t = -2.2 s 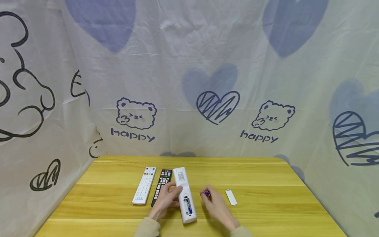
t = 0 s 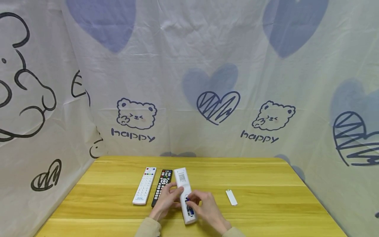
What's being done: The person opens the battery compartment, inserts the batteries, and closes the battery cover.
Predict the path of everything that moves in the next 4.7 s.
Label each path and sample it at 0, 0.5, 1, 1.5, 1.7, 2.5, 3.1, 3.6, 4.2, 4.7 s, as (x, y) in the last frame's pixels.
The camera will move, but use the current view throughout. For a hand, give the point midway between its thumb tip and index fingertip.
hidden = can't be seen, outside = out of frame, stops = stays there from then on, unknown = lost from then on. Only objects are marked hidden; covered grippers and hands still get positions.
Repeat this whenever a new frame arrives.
right hand: (186, 197) (186, 198) (186, 198) (187, 199) (188, 198) (190, 199) (194, 194) (209, 189) (223, 186) (225, 186)

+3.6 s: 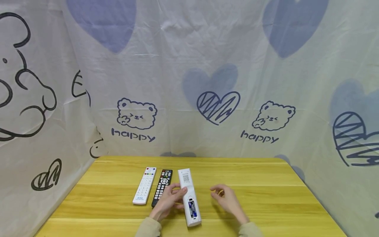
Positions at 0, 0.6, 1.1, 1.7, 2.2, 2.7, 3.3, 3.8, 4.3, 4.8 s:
white battery cover: (231, 197) (231, 197) (229, 196) (229, 198) (226, 199) (214, 199) (204, 201) (197, 205) (194, 209) (194, 210)
right hand: (209, 189) (223, 186) (225, 186) (224, 189) (220, 188) (211, 187) (202, 190) (195, 193) (193, 195) (192, 196)

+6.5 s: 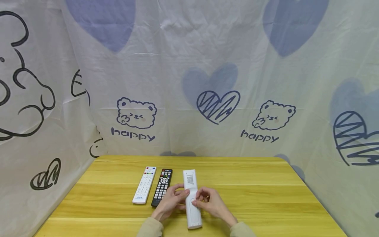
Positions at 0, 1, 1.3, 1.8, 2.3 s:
large white remote control: (192, 198) (190, 196) (186, 193) (181, 188) (181, 188)
left hand: (188, 185) (186, 182) (185, 179) (181, 174) (180, 174)
right hand: (193, 197) (198, 192) (202, 192) (205, 193) (206, 195)

